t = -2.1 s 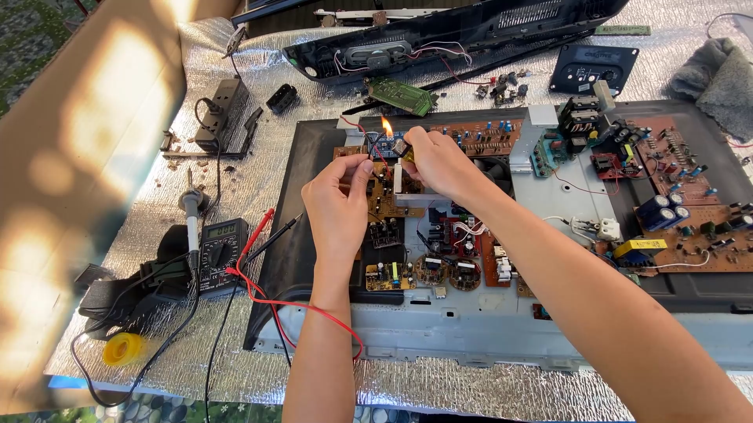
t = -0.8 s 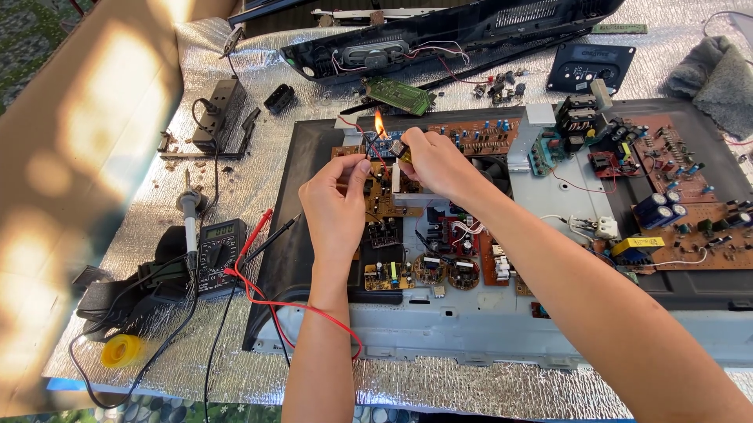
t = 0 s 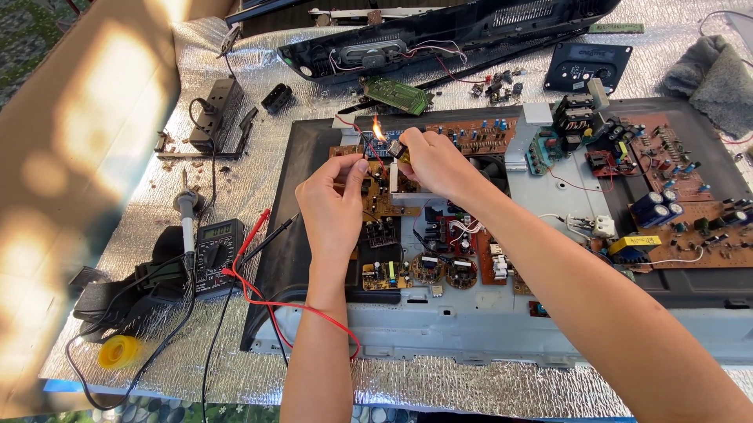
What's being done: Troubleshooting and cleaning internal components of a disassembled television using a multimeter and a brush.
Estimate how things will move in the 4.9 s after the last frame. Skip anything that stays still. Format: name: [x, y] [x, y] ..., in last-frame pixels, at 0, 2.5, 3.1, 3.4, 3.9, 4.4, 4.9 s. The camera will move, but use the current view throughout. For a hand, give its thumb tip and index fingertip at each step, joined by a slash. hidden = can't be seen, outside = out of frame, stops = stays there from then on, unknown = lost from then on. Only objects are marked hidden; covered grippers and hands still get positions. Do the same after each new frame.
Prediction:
yellow lighter: [399, 152] hidden outside outside outside stops
black-handled paintbrush: hidden hidden outside outside outside outside [421, 98]
left hand: [359, 159]/[365, 158] [371, 173]/[367, 174] [354, 168]/[347, 175] [348, 169]/[343, 178] [355, 169]/[349, 173] [354, 166]/[351, 170] [339, 164]/[349, 167]
right hand: [404, 135]/[405, 174] [518, 370]/[527, 375] outside outside outside [745, 124]/outside [434, 108]/[424, 99]

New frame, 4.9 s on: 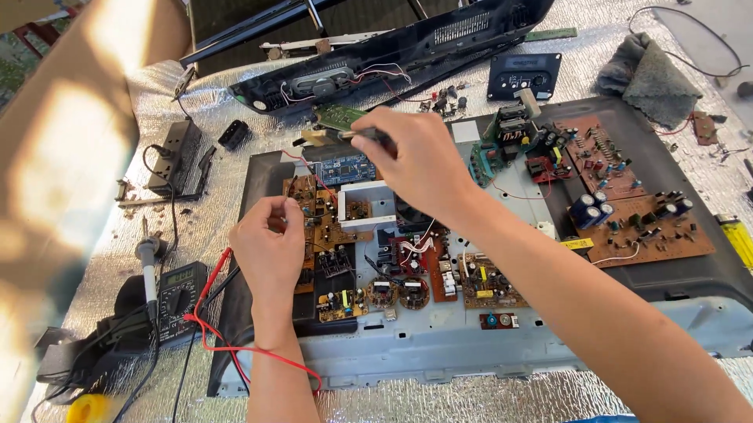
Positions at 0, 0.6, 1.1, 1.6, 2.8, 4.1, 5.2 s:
black-handled paintbrush: [347, 135] [316, 172] [322, 157] [317, 165] [333, 162] hidden hidden
right hand: [357, 145]/[347, 137] [339, 164]/[329, 159] [343, 167]/[332, 163] [348, 158]/[336, 155] [348, 156]/[336, 154] [611, 197]/[610, 191] [306, 191]/[312, 187]

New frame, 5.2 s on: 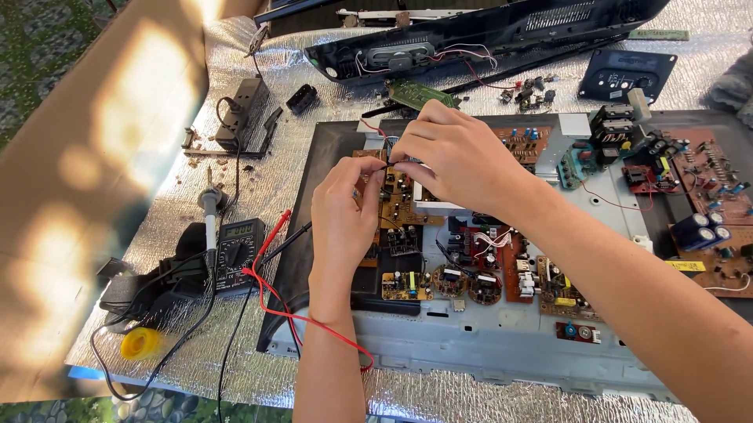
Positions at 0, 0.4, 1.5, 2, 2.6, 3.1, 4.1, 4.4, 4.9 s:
right hand: [397, 162]/[405, 159] [396, 159]/[406, 156] [394, 155]/[411, 158] [406, 173]/[395, 129] [470, 252]/[433, 165] [481, 176]/[473, 175] [499, 123]/[524, 15] [468, 176]/[489, 192] [493, 273]/[505, 251]

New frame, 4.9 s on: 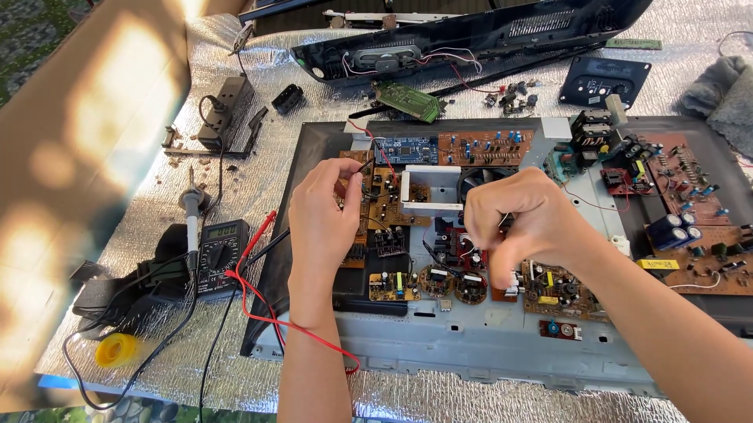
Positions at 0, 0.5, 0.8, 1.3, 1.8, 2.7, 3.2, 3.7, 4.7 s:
right hand: [478, 273]/[490, 252] [515, 256]/[502, 259] [515, 340]/[526, 328] [501, 347]/[501, 340] [581, 68]/[578, 138] [536, 330]/[535, 313] unknown

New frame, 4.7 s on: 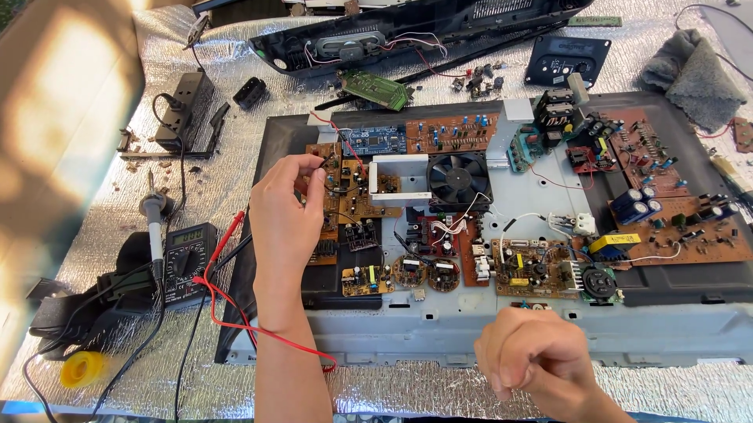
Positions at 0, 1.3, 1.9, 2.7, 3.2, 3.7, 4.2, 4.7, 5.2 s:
right hand: [511, 367]/[513, 383] [506, 391]/[511, 403] [564, 400]/[546, 413] [549, 364]/[539, 357] [498, 410]/[518, 399] outside outside outside outside

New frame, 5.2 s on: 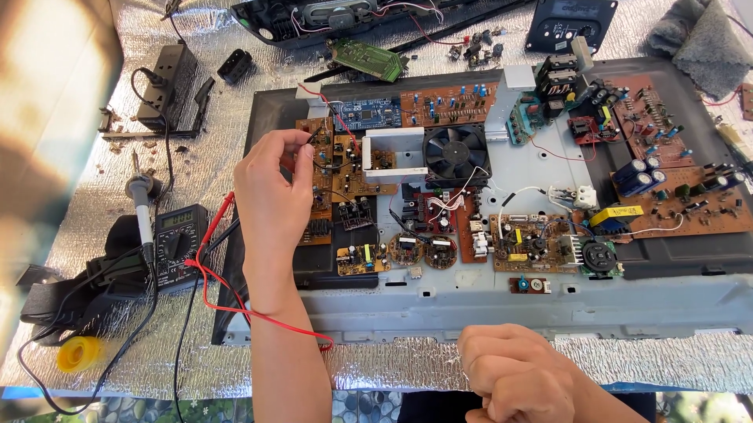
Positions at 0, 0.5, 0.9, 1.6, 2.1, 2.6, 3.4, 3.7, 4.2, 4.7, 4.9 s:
left hand: [310, 153]/[309, 142] [310, 153]/[309, 143] [310, 154]/[310, 144] [316, 154]/[314, 143] [313, 150]/[308, 137] [493, 263]/[506, 259] [517, 336]/[520, 336] [522, 331]/[536, 326] [520, 328]/[527, 324] [516, 323]/[532, 316] [513, 316]/[524, 316]
right hand: [452, 413]/[513, 410] [457, 414]/[526, 411] [462, 410]/[496, 407] [677, 399]/[628, 386] [632, 337]/[625, 328] [617, 401]/[601, 337] [526, 331]/[550, 292] [527, 319]/[550, 289] [526, 320]/[550, 292] [524, 317]/[549, 296] [520, 311]/[549, 297]

